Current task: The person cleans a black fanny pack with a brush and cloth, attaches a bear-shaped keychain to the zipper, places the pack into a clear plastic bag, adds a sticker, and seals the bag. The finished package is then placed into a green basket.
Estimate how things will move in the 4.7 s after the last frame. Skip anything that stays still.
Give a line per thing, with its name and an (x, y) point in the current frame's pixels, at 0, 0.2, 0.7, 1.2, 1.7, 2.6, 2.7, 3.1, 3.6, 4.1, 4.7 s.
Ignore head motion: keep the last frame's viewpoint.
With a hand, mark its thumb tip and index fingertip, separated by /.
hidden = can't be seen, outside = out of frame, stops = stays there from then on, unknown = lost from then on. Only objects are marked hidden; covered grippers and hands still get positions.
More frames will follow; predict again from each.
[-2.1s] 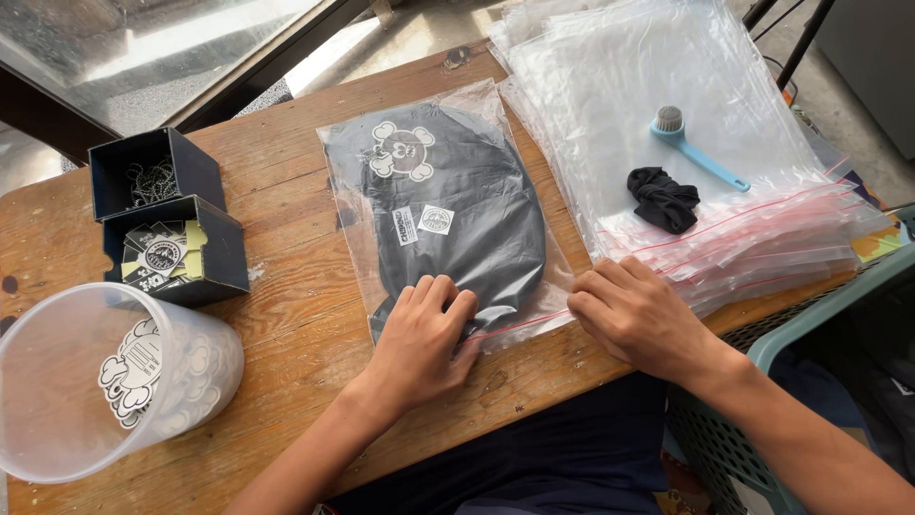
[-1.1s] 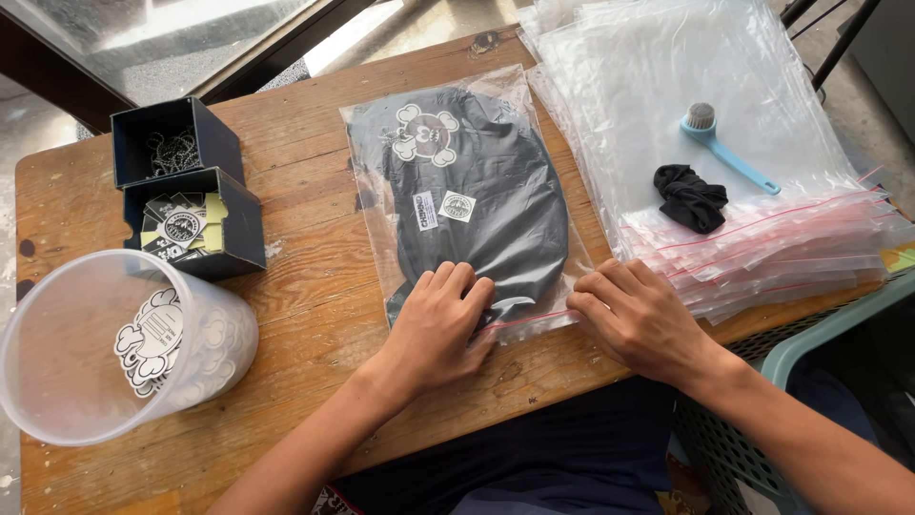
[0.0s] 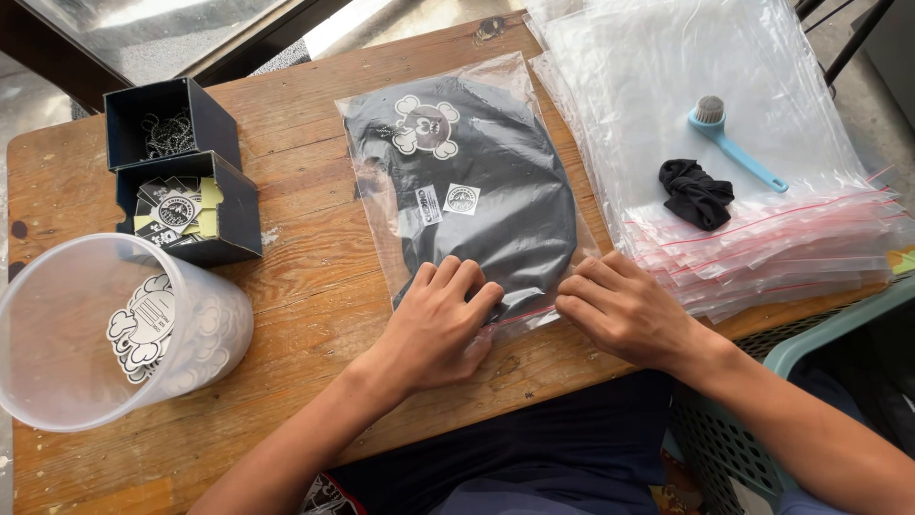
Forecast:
left hand: (486, 333)/(491, 301) (488, 331)/(493, 300) (488, 333)/(492, 300) (485, 331)/(488, 301) (480, 330)/(476, 302) (472, 334)/(472, 297) (469, 337)/(472, 298) (461, 328)/(467, 297) (461, 329)/(467, 300) (462, 330)/(464, 300) (449, 345)/(463, 298)
right hand: (559, 299)/(565, 308) (561, 295)/(564, 303) (548, 299)/(552, 306) (538, 305)/(540, 308) (525, 309)/(527, 315) (513, 307)/(519, 314) (513, 306)/(521, 313) (507, 312)/(512, 317) (506, 305)/(519, 312) (517, 310)/(525, 320) (523, 309)/(530, 320)

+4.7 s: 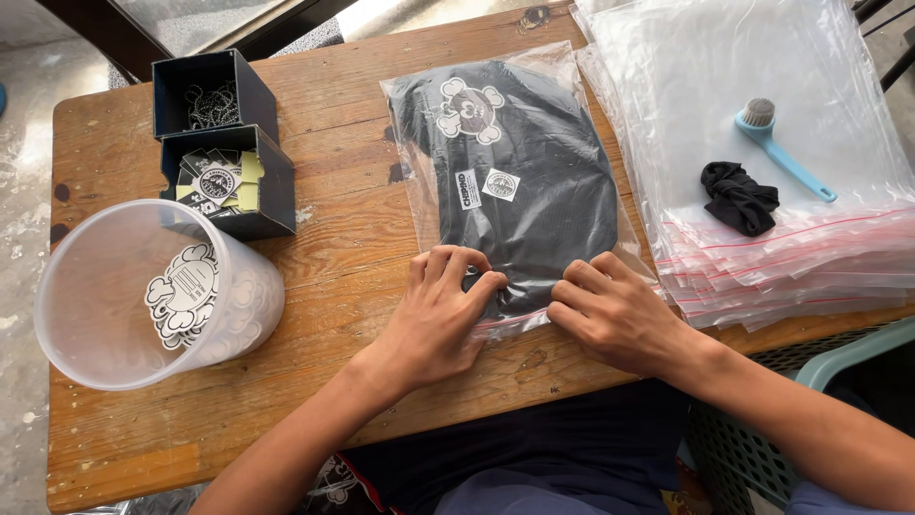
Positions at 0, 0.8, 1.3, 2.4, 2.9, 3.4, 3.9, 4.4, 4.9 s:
left hand: (477, 335)/(496, 288) (478, 329)/(496, 289) (479, 328)/(495, 290) (469, 334)/(490, 289) (468, 330)/(487, 289) (458, 335)/(483, 293) (458, 340)/(491, 286) (456, 339)/(487, 288) (463, 333)/(491, 284)
right hand: (559, 303)/(563, 315) (546, 299)/(555, 308) (540, 302)/(547, 309) (521, 310)/(530, 315) (515, 313)/(522, 318) (503, 317)/(513, 322) (492, 322)/(505, 321) (499, 316)/(510, 316) (490, 318)/(499, 316)

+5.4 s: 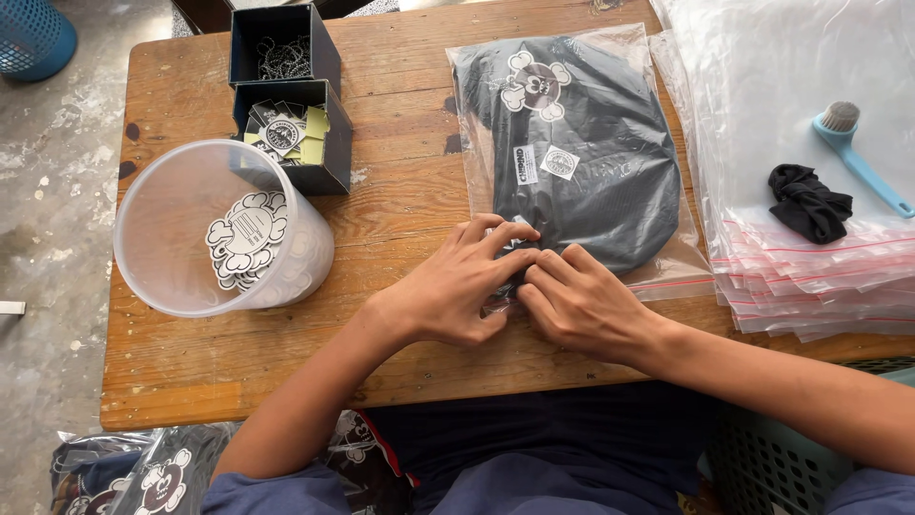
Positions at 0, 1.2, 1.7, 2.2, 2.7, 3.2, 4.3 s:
black fanny pack in a clear zip bag: (570, 169) (570, 169) (569, 168) (571, 167) (549, 188) (541, 210) (601, 248)
left hand: (502, 317)/(541, 258) (494, 330)/(541, 260) (494, 329)/(536, 264) (479, 314)/(540, 260) (514, 275)/(493, 271) (542, 301)/(557, 236) (537, 250)/(531, 236)
right hand: (532, 296)/(539, 297) (535, 291)/(543, 295) (530, 296)/(538, 292) (522, 293)/(529, 297) (569, 258)/(591, 230) (575, 99)/(595, 60) (617, 236)/(616, 171)

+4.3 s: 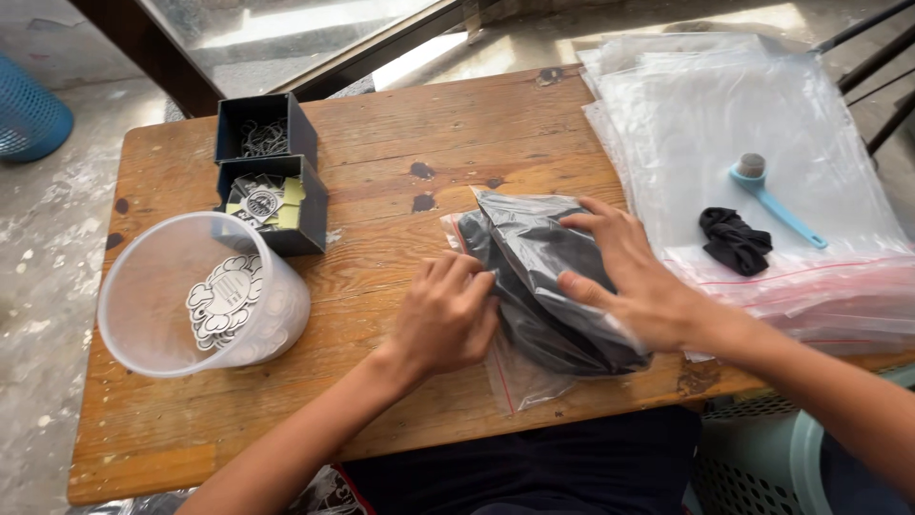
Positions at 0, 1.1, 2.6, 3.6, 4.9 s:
black fanny pack in a clear zip bag: (550, 293) (527, 294) (535, 297) (542, 300) (538, 310)
left hand: (495, 299)/(489, 286) (541, 285)/(544, 222) (523, 339)/(522, 317) (525, 342)/(526, 321) (448, 259)/(450, 241)
right hand: (561, 282)/(557, 225) (498, 343)/(523, 243) (447, 217)/(462, 223) (454, 227)/(474, 222) (485, 313)/(511, 218)

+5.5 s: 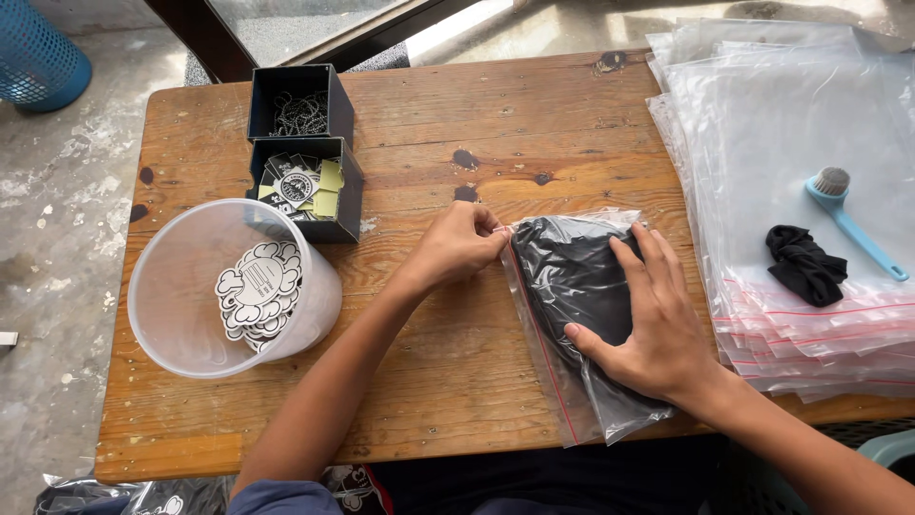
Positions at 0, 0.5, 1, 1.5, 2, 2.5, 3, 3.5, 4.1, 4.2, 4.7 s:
black fanny pack in a clear zip bag: (593, 315) (594, 316) (593, 318) (594, 320) (595, 321) (594, 319) (594, 320) (625, 336) (472, 470) outside outside
left hand: (508, 233)/(501, 248) (505, 240)/(496, 259) (502, 251)/(494, 269) (504, 261)/(495, 281) (506, 247)/(490, 258) (506, 234)/(493, 246) (511, 235)/(507, 248) (543, 283)/(504, 245) outside outside outside
right hand: (571, 330)/(613, 243) (569, 331)/(609, 243) (567, 334)/(607, 245) (566, 336)/(606, 246) (567, 336)/(606, 247) (565, 337)/(604, 249) (561, 341)/(614, 252) (631, 342)/(633, 304) (622, 308)/(621, 306) (573, 359)/(564, 343) (646, 501)/(640, 448)

